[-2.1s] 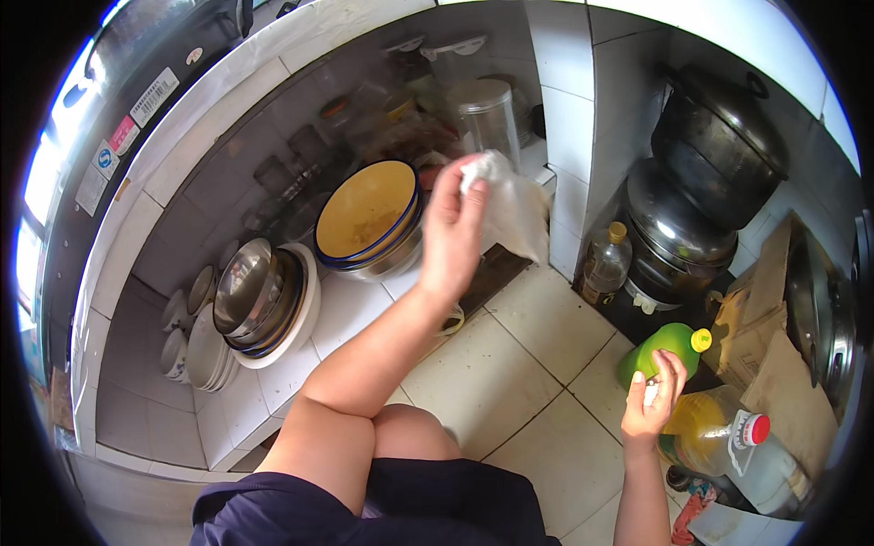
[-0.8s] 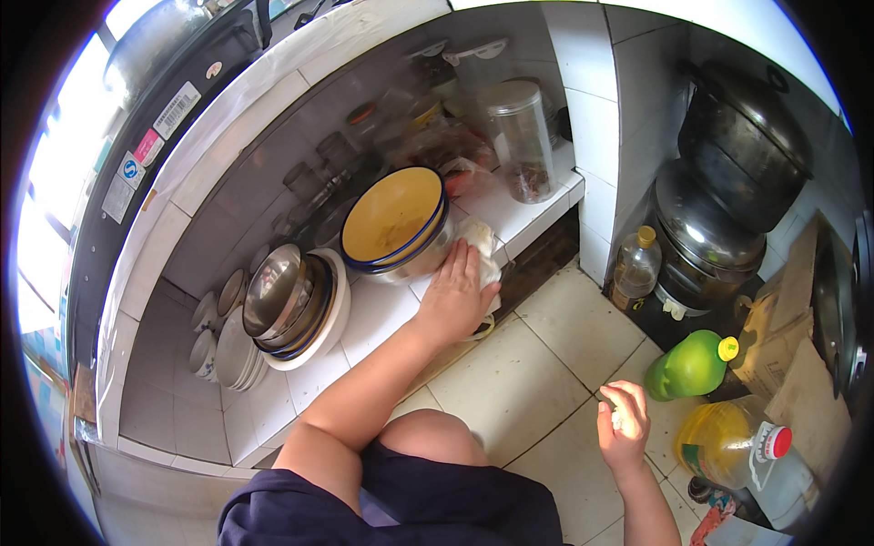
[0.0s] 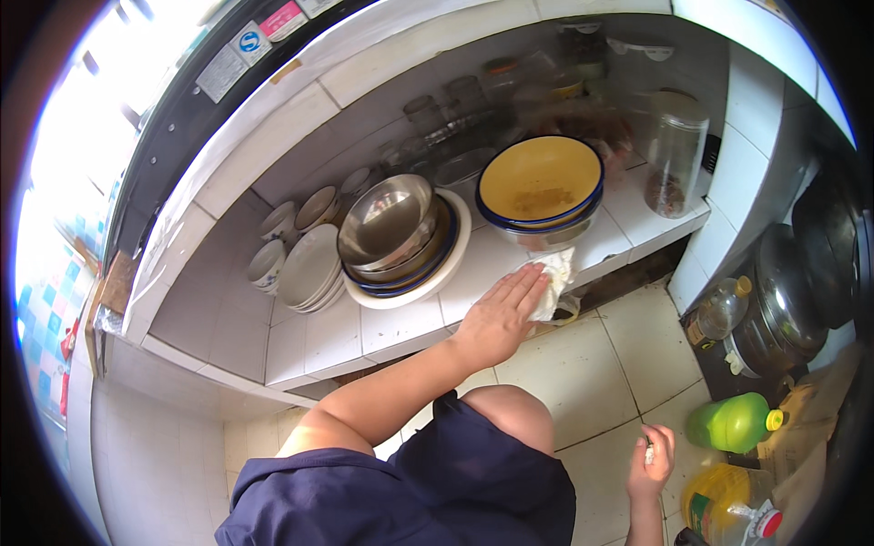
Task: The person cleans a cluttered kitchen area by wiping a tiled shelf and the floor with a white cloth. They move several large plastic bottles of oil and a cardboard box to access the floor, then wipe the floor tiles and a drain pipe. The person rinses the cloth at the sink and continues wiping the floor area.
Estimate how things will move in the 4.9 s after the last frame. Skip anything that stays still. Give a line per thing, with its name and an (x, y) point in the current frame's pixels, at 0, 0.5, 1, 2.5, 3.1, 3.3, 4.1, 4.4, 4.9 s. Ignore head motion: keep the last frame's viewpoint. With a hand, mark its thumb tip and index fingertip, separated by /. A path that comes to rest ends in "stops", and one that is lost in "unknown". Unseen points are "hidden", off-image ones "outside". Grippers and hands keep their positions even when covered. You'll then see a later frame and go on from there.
large white cloth: (552, 280) (408, 323) (307, 345) (290, 335) (339, 316) (351, 312) (275, 351) (365, 318) (517, 274)
small crumpled white wipe: (649, 455) (652, 443) (647, 434) hidden (452, 325) (447, 323) (484, 295) (486, 296) (550, 396)
left hand: (531, 323)/(544, 278) (407, 354)/(400, 315) (309, 381)/(302, 352) (318, 347)/(303, 334) (362, 333)/(351, 311) (380, 336)/(368, 310) (288, 364)/(277, 354) (398, 358)/(384, 326) (528, 324)/(536, 283)
right hand: (642, 443)/(646, 431) (647, 431)/(650, 417) (645, 418)/(647, 406) (416, 334)/(402, 320) (448, 275)/(450, 285) (438, 272)/(440, 288) (468, 289)/(467, 273) (470, 290)/(470, 274) (537, 375)/(533, 368)

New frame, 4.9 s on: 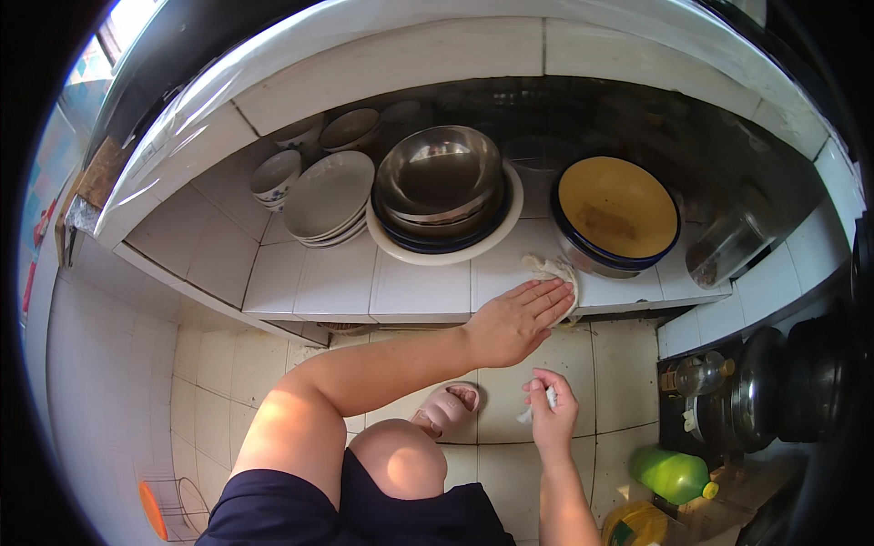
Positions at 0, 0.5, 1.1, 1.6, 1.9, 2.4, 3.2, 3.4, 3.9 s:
large white cloth: (557, 284) (636, 289) (675, 271) stops
small crumpled white wipe: (541, 404) (560, 442) (591, 463) (608, 449) (616, 428) (614, 424) hidden hidden hidden
clear plastic tub: (538, 161) (538, 161) (538, 161) (538, 161) (538, 161) (538, 161) (538, 161) (538, 161) (555, 154)
left hand: (546, 332)/(569, 296) (616, 320)/(645, 291) (684, 279)/(676, 239) (688, 335)/(676, 320) (649, 195)/(631, 190) (603, 130)/(596, 126) (580, 139)/(578, 138) (571, 109)/(571, 109) (531, 177)/(527, 164)
right hand: (535, 381)/(533, 371) (560, 422)/(559, 413) (595, 444)/(595, 436) (613, 428)/(615, 419) (620, 406)/(620, 397) (612, 403)/(612, 395) (572, 339)/(561, 294) stops

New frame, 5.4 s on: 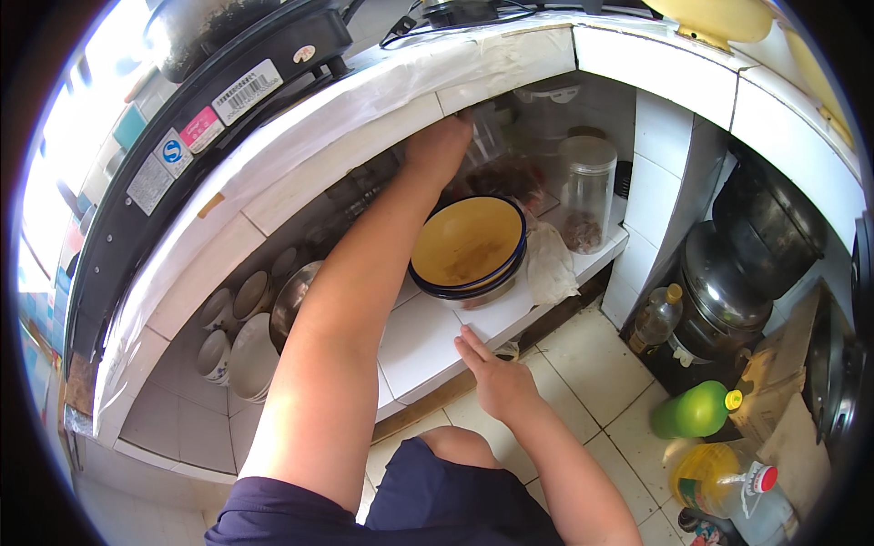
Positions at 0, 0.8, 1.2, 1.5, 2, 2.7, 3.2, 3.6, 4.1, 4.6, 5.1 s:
large white cloth: (549, 265) (549, 265) (549, 265) (549, 265) (537, 245) (619, 353) (635, 373) (603, 409) (591, 405) (605, 407) (637, 440)
small crumpled white wipe: hidden hidden hidden hidden hidden (615, 413) (657, 450) (726, 418) (769, 394) (761, 388) (650, 444)
green plastic bottle with yellow cap: (694, 411) (694, 411) (694, 411) (694, 411) (694, 411) (694, 411) (694, 411) (694, 408) (727, 397) (736, 375) (736, 377)
stack of yellow blue-rimmed bowls: (468, 247) (468, 247) (468, 247) (443, 277) (428, 265) stops
clear plastic tub: (482, 136) (452, 130) hidden hidden hidden hidden hidden hidden hidden hidden hidden
left hand: (450, 121)/(454, 103) (430, 135)/(437, 110) (541, 221)/(534, 211) (503, 267)/(493, 254) (563, 280)/(542, 241) (637, 320)/(632, 329) (653, 353)/(661, 357) (630, 389)/(636, 392) (613, 400)/(618, 402) (621, 404)/(625, 406) (647, 454)/(664, 424)
right hand: (490, 376)/(466, 341) (486, 383)/(463, 344) (491, 378)/(465, 341) (495, 385)/(472, 353) (543, 368)/(536, 344) (636, 381)/(626, 377) (661, 429)/(671, 430) (718, 400)/(730, 398) (761, 369)/(768, 374) (767, 360)/(784, 359) (670, 425)/(660, 420)

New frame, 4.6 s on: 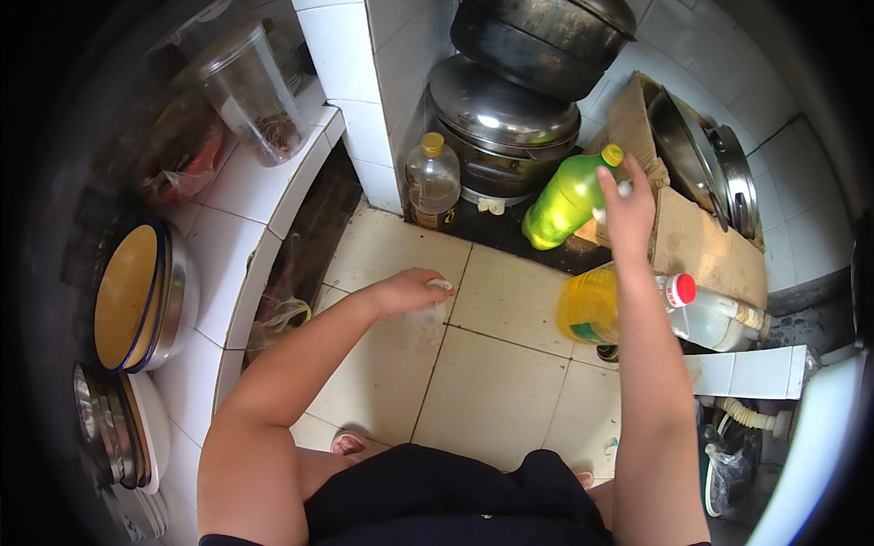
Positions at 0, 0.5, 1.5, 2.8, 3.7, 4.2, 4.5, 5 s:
large white cloth: (429, 308) (488, 327) (469, 331) (364, 309) (448, 330) (478, 316) (464, 326) (462, 317)
small crumpled white wipe: (613, 201) (508, 320) hidden (409, 251) (509, 311) (506, 315) (493, 305) (497, 289)
large oil jug with red cap: (608, 306) (608, 306) (621, 313) (389, 239) (376, 229) stops
left hand: (444, 296)/(452, 294) (510, 335)/(510, 292) (491, 318)/(491, 315) (387, 274)/(384, 264) (439, 303)/(456, 290) (498, 313)/(494, 301) (489, 304)/(480, 302) (475, 260)/(479, 269)
right hand: (604, 168)/(627, 160) (518, 289)/(502, 289) (684, 311)/(681, 316) (376, 195)/(387, 217) (512, 282)/(500, 275) (513, 306)/(500, 277) (501, 310)/(492, 294) (529, 312)/(534, 290)

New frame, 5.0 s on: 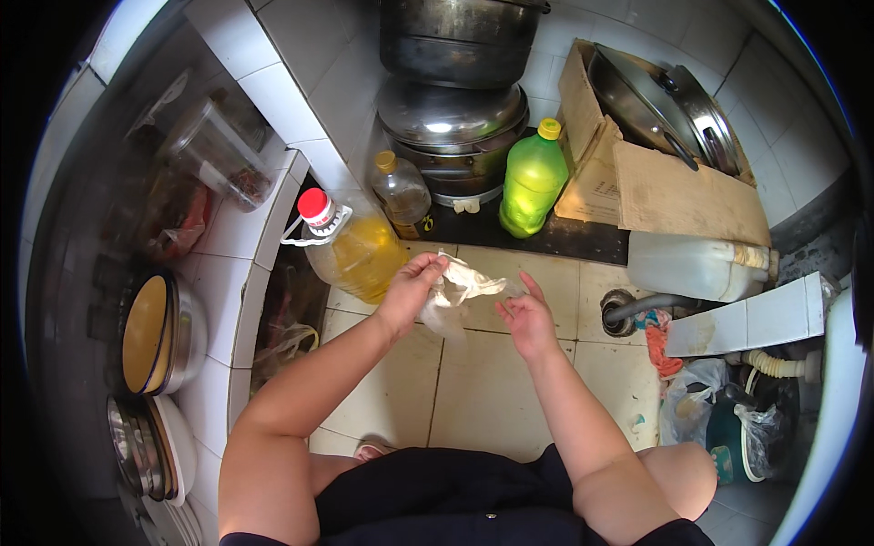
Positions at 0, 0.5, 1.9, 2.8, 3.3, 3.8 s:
large white cloth: (440, 314) (465, 336) (450, 367) (433, 362) (429, 370) (433, 377)
small crumpled white wipe: (470, 281) (495, 307) (595, 247) (563, 231) (575, 233) (560, 231)
left hand: (443, 258)/(449, 266) (478, 283)/(484, 291) (435, 330)/(445, 326) (422, 336)/(430, 328) (425, 344)/(431, 338) (430, 350)/(440, 344)
right hand: (514, 299)/(518, 277) (516, 306)/(509, 303) (585, 269)/(600, 246) (544, 253)/(557, 234) (555, 254)/(571, 238) (530, 258)/(558, 228)

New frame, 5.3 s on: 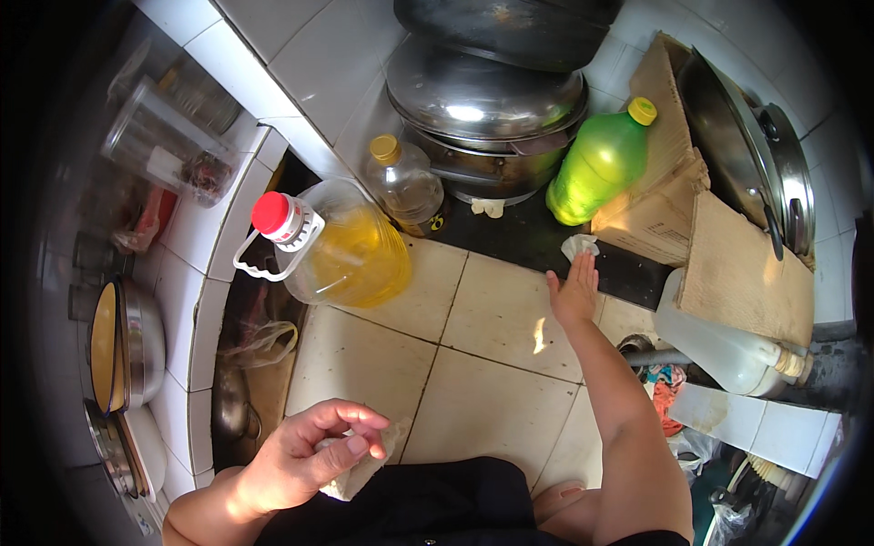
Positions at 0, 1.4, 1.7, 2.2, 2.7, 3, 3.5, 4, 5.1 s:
large white cloth: (362, 464) (323, 460) (341, 457) (373, 462) (409, 471) (424, 457) (409, 472) (395, 476) (323, 442)
small crumpled white wipe: (579, 248) (487, 221) (460, 220) (569, 260) (576, 254) (609, 259) (651, 276) (574, 276) (517, 269)
left hand: (361, 447)/(383, 424) (341, 444)/(359, 421) (362, 440)/(379, 418) (386, 446)/(402, 421) (416, 451)/(430, 427) (431, 435)/(443, 414) (421, 455)/(435, 429) (412, 450)/(424, 427) (332, 409)/(350, 390)
right hand: (551, 274)/(583, 252) (494, 237)/(495, 220) (459, 251)/(457, 227) (572, 295)/(574, 270) (558, 298)/(573, 264) (604, 282)/(617, 257) (629, 292)/(651, 279) (580, 299)/(576, 275) (518, 267)/(511, 263)

